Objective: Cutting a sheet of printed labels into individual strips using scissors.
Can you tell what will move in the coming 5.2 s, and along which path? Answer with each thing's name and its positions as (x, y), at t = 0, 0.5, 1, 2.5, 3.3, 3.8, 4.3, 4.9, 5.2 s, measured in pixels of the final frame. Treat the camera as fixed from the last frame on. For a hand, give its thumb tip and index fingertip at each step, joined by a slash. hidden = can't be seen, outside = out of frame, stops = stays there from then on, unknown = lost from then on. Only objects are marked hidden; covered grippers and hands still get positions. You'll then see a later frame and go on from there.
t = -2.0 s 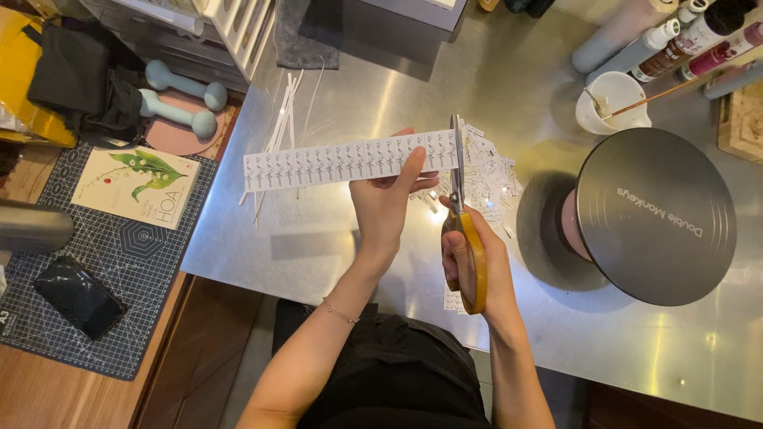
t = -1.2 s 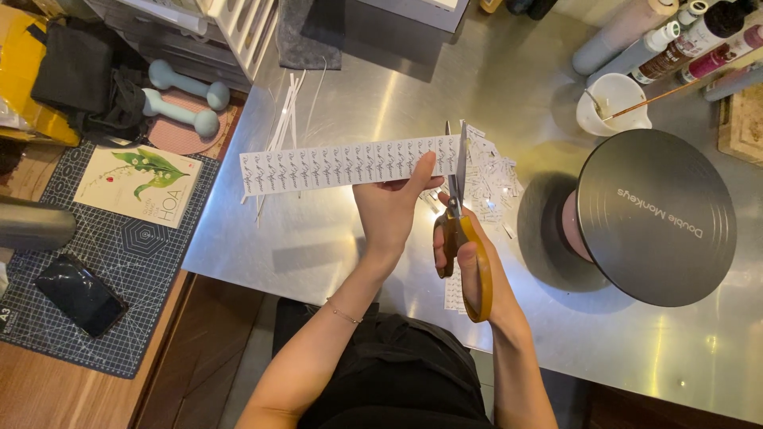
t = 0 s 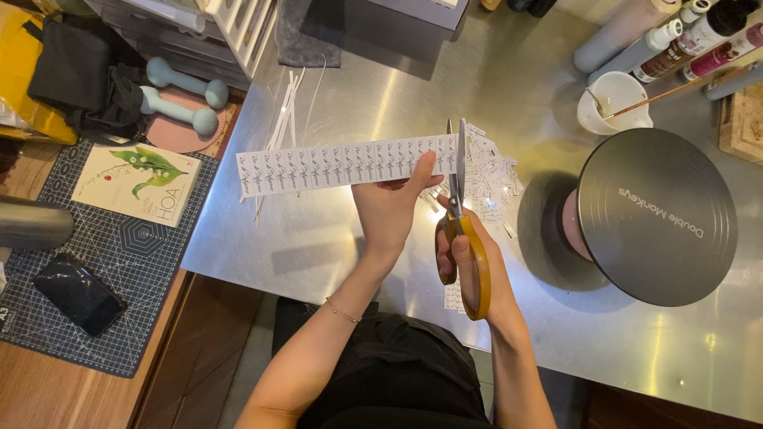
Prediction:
right hand: (458, 233)/(438, 201) (451, 230)/(437, 206) (468, 248)/(440, 199) (446, 234)/(434, 201) (462, 254)/(438, 198) (466, 245)/(443, 192) (454, 233)/(438, 200) (461, 225)/(445, 201) (463, 248)/(439, 197)

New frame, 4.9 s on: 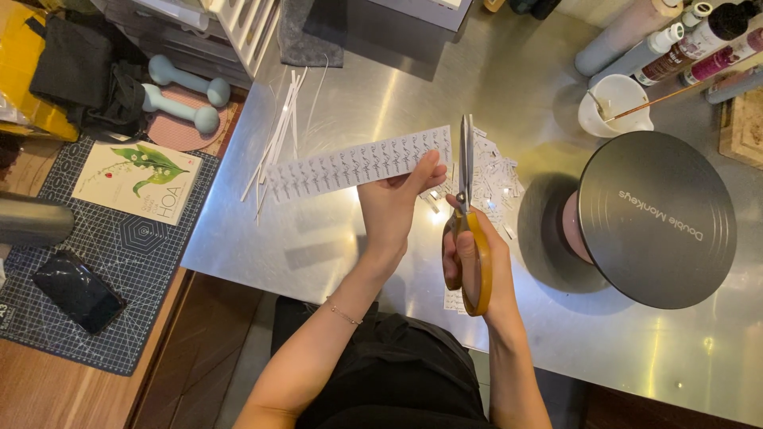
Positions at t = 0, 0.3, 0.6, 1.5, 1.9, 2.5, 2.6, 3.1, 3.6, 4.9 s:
white printed label sheet: (359, 163) (362, 158) (367, 160) (367, 160) (367, 160) (371, 160) (374, 162) stops
right hand: (463, 225)/(447, 200) (465, 247)/(441, 196) (469, 242)/(443, 193) (455, 229)/(439, 201) (450, 229)/(441, 204) (470, 245)/(444, 194) (467, 242)/(442, 193) (469, 238)/(443, 192) (454, 229)/(439, 200) (466, 241)/(441, 194)

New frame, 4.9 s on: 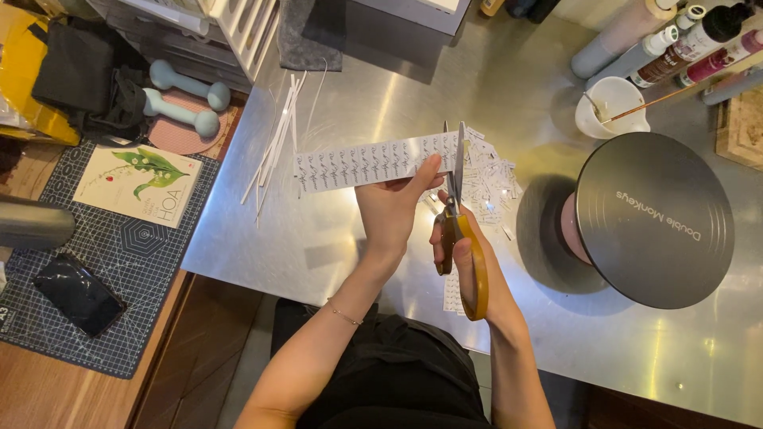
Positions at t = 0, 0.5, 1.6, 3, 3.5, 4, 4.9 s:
left hand: (435, 162)/(431, 158) (433, 161)/(431, 157) (421, 156)/(419, 156) (428, 158)/(426, 153) (418, 154)/(415, 154) (427, 160)/(426, 156) (428, 161)/(427, 156)
right hand: (464, 240)/(439, 194) (458, 237)/(439, 194) (448, 228)/(440, 204) (447, 231)/(431, 207) (457, 230)/(440, 201) (461, 239)/(439, 195) (448, 229)/(434, 204)

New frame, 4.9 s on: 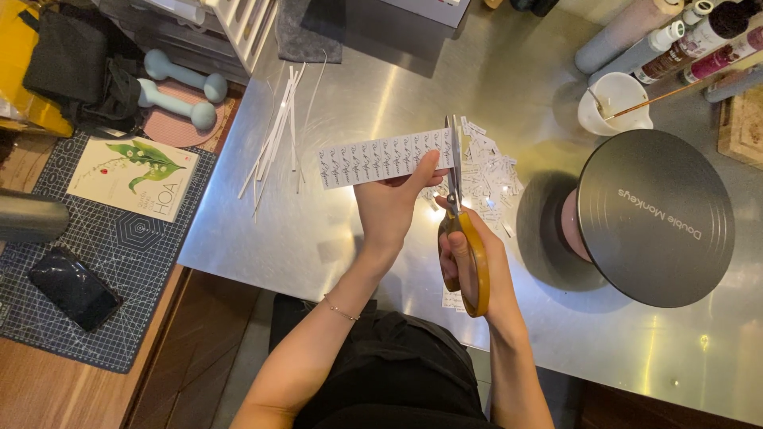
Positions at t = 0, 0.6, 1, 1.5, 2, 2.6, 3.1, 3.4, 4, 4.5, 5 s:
left hand: (432, 159)/(431, 153) (432, 159)/(430, 157) (416, 149)/(420, 145) (437, 156)/(435, 153) (436, 158)/(434, 153) (434, 156)/(434, 152) (437, 160)/(436, 155) (437, 160)/(435, 154) (419, 150)/(420, 146) (437, 158)/(438, 156) (437, 159)/(436, 158)
right hand: (452, 229)/(436, 202) (450, 226)/(435, 209) (467, 245)/(443, 197) (462, 237)/(441, 190) (456, 227)/(437, 196) (463, 229)/(436, 199) (456, 226)/(436, 197) (451, 225)/(436, 196) (468, 242)/(446, 195) stops

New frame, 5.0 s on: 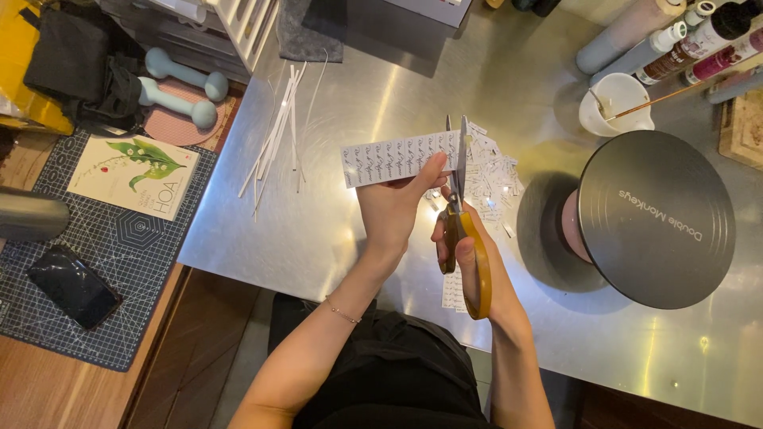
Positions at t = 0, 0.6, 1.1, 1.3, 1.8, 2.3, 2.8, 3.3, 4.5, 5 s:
right hand: (466, 239)/(439, 196) (455, 227)/(437, 202) (455, 226)/(446, 203) (474, 229)/(449, 199) (468, 241)/(440, 195) (459, 232)/(437, 203) (461, 225)/(443, 201) (465, 236)/(442, 192) (453, 229)/(440, 202) (451, 225)/(438, 208)

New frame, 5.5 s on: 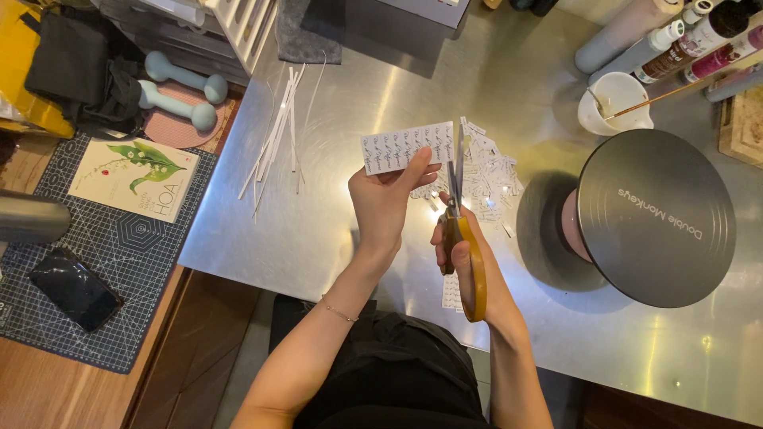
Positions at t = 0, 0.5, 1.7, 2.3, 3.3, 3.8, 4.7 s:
right hand: (461, 243)/(443, 195) (461, 238)/(441, 190) (470, 223)/(449, 196) (467, 239)/(440, 191) (454, 224)/(442, 202) (458, 239)/(437, 195) (451, 232)/(436, 202)

